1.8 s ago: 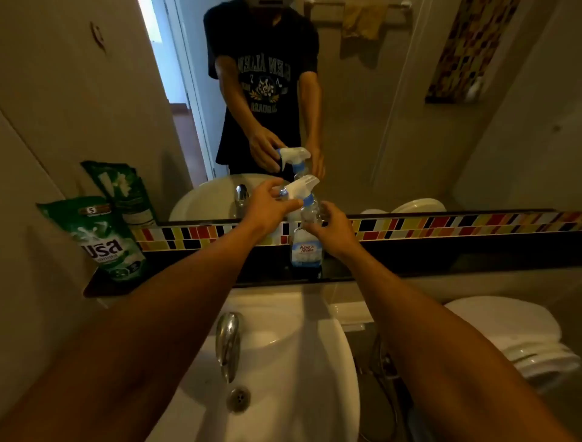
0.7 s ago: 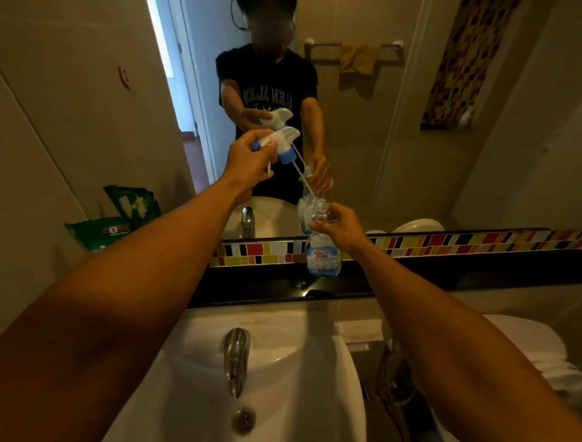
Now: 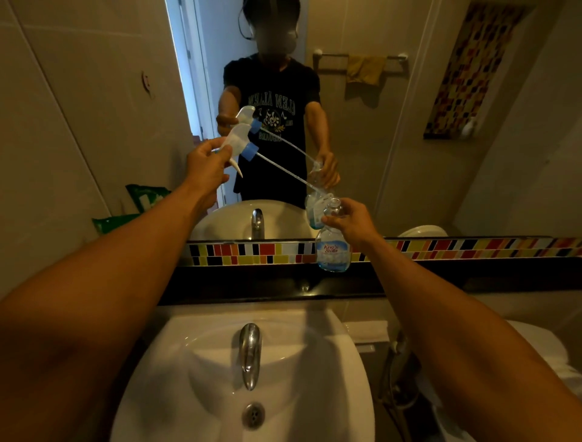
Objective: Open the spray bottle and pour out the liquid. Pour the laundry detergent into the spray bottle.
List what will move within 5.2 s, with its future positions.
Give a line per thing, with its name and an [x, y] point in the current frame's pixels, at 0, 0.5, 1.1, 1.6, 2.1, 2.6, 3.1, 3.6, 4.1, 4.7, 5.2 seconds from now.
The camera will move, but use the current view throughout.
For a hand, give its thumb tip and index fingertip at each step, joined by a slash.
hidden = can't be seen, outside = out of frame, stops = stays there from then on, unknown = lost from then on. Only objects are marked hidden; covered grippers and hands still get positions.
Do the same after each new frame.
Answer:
clear spray bottle with blue label: [333, 244] [325, 243] [296, 260] [284, 263] [284, 263] [289, 260] stops
white and blue spray nozzle with tube: [240, 142] [213, 180] [235, 262] [238, 272] [240, 276] [241, 277] [241, 277] [241, 277] [241, 277] [241, 277] hidden
green laundry detergent pouch: [114, 224] [114, 224] [114, 224] [114, 224] [114, 224] [114, 224] [92, 253] [99, 244] [106, 245] [165, 258] [215, 260]
left hand: [228, 145]/[229, 142] [204, 189]/[208, 184] [232, 275]/[231, 270] [233, 282]/[232, 279] [234, 286]/[233, 285] [199, 283]/[184, 275] [121, 264]/[107, 252] [101, 238]/[106, 231] [113, 240]/[117, 244] [171, 223]/[175, 222] [215, 213]/[219, 211]
right hand: [324, 221]/[327, 207] [319, 221]/[323, 208] [294, 242]/[295, 227] [281, 244]/[281, 229] [285, 252]/[291, 228] [245, 266]/[249, 251] [170, 259]/[168, 239] [161, 245]/[155, 237] [173, 243]/[168, 247] [231, 236]/[224, 235] [254, 250]/[249, 243]

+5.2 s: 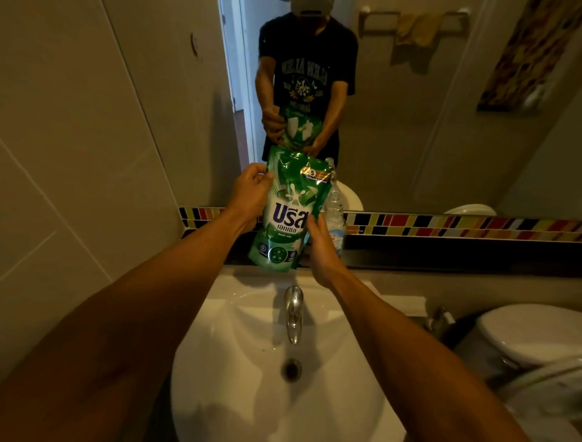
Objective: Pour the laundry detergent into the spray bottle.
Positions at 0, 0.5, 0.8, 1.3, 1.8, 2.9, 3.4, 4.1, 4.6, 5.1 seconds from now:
green laundry detergent pouch: [290, 211] [290, 211] [289, 210] [290, 206] [291, 204] [289, 203] [289, 201] [287, 202] stops
left hand: [271, 175]/[274, 173] [279, 170]/[280, 167] [283, 171]/[281, 161] [289, 168]/[289, 156] [297, 163]/[297, 151] [298, 160]/[296, 150] [297, 159]/[296, 148] stops
right hand: [307, 214]/[302, 206] [296, 227]/[315, 209] [296, 225]/[319, 205] [299, 221]/[320, 204] [299, 219]/[322, 203] [299, 218]/[319, 203] [298, 216]/[319, 201] [296, 215]/[317, 200] stops

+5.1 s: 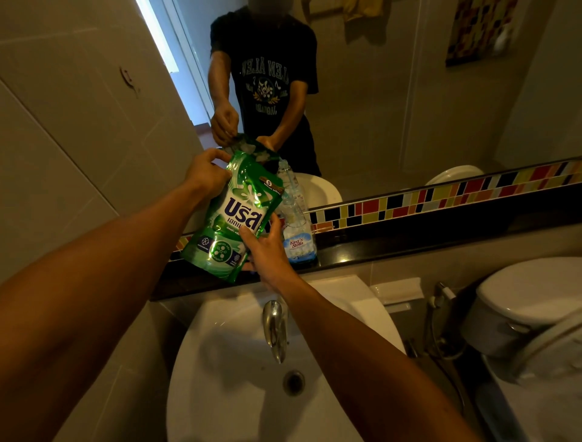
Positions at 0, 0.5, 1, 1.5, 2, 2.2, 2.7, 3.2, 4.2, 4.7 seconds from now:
green laundry detergent pouch: [238, 216] [237, 215] [235, 213] [235, 213] [235, 212] [235, 213] [243, 219] [255, 228] [180, 251] [159, 249]
left hand: [230, 173]/[230, 160] [230, 172]/[230, 159] [230, 171]/[231, 157] [230, 169]/[231, 155] [231, 168]/[231, 155] [231, 169]/[231, 155] [233, 178]/[231, 165] [228, 200]/[230, 194] [145, 246]/[143, 244] [130, 251]/[123, 243]
right hand: [241, 230]/[263, 210] [238, 230]/[259, 209] [238, 229]/[259, 208] [237, 228]/[258, 207] [237, 228]/[259, 208] [238, 228]/[259, 208] [245, 235]/[268, 212] [275, 222]/[278, 218] [206, 232]/[196, 233] [184, 232]/[176, 232]

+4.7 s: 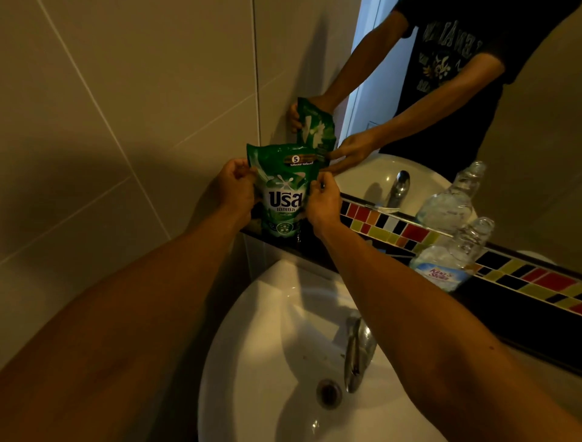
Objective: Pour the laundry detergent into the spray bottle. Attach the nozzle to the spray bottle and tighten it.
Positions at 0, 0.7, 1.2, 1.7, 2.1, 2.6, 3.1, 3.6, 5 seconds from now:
clear spray bottle with blue label: [449, 261] [449, 261] [449, 261] [443, 264] [446, 265] [482, 294] [514, 337] [517, 345] [453, 313]
white and blue spray nozzle with tube: hidden [381, 264] [381, 264] [380, 255] [377, 254] [360, 218] [354, 186] [351, 175] [490, 182]
left hand: [256, 176]/[255, 166] [299, 230]/[287, 219] [373, 261]/[358, 235] [388, 260]/[376, 242] [379, 266]/[368, 249] [361, 231]/[355, 216] [358, 205]/[347, 176] [350, 196]/[347, 158] [470, 200]/[482, 153]
right hand: [317, 187]/[309, 182] [341, 221]/[355, 206] [431, 278]/[458, 268] [455, 253]/[480, 227] [459, 250]/[468, 234] [494, 263]/[506, 243] [516, 297]/[530, 272] [509, 307]/[528, 274] [455, 264]/[463, 229]

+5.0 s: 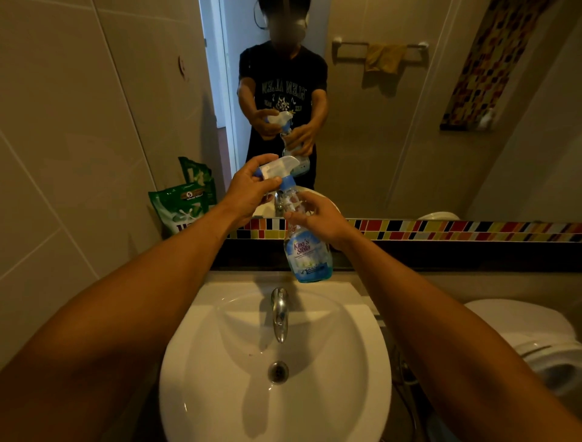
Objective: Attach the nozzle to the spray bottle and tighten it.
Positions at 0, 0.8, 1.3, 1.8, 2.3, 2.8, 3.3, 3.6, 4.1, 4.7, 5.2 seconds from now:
clear spray bottle with blue label: [306, 246] [305, 246] [307, 244] [309, 244] [306, 244] [306, 241] [301, 241] [300, 244] [303, 244] [308, 241] [325, 232]
white and blue spray nozzle with tube: [281, 170] [281, 171] [284, 168] [285, 169] [282, 169] [279, 168] [278, 166] [277, 170] [277, 170] [295, 180] [325, 184]
left hand: [280, 181]/[278, 159] [291, 185]/[278, 160] [290, 185]/[281, 158] [293, 185]/[282, 158] [293, 181]/[280, 159] [293, 182]/[278, 157] [289, 178]/[276, 155] [286, 182]/[276, 159] [289, 184]/[277, 160] [299, 194]/[272, 158] [308, 241]/[306, 229]
right hand: [288, 214]/[289, 198] [286, 215]/[287, 202] [287, 212]/[290, 198] [286, 211]/[289, 198] [287, 211]/[288, 201] [283, 209]/[284, 195] [282, 211]/[283, 196] [282, 214]/[282, 198] [283, 214]/[282, 196] [295, 220]/[294, 203] [319, 215]/[321, 201]

